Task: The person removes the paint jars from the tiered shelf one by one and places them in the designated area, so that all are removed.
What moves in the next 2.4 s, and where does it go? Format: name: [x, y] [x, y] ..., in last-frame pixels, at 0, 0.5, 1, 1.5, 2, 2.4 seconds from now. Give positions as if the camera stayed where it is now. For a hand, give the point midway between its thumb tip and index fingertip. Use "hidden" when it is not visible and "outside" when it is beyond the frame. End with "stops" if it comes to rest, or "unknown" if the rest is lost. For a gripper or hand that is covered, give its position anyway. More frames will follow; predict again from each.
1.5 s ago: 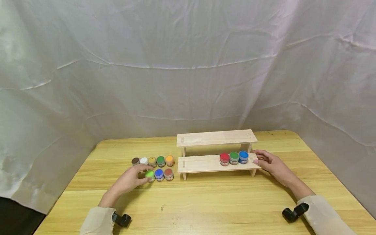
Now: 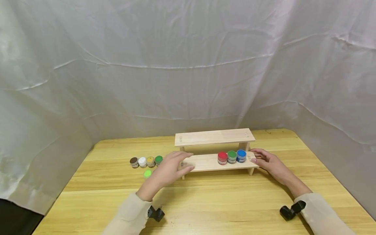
red-lidded paint jar: [223, 158] [223, 158] [223, 158] [222, 157] [211, 159] [196, 161]
left hand: [195, 161] [211, 157] [223, 154] [227, 157] [216, 160] [202, 161]

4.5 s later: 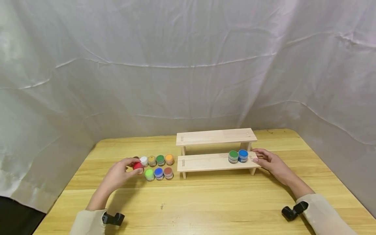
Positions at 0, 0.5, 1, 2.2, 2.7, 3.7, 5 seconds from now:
red-lidded paint jar: [138, 168] [139, 171] [140, 174] stops
left hand: [143, 166] [143, 170] [145, 173] [158, 166] [184, 163] [226, 153] [234, 158]

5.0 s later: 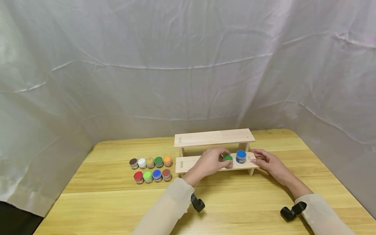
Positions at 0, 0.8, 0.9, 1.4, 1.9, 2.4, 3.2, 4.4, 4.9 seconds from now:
green-lidded paint jar: [228, 160] [208, 165] [205, 165] [189, 169] [171, 170] [151, 169] [129, 171] [129, 177] [129, 177]
left hand: [232, 159] [214, 164] [210, 165] [194, 167] [176, 168] [156, 167] [133, 168] [134, 173] [137, 168]

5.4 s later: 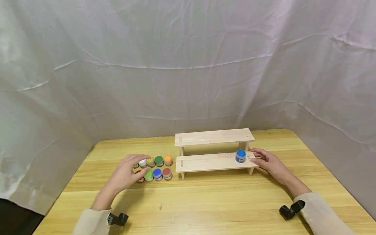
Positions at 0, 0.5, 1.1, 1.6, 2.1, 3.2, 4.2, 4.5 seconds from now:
sky-blue-lidded paint jar: [240, 156] [240, 156] [240, 156] [240, 156] [240, 156] [240, 157] [217, 160] [207, 161]
left hand: [151, 163] [177, 162] [205, 160] [223, 157] [235, 153] [245, 155] [222, 160] [212, 160]

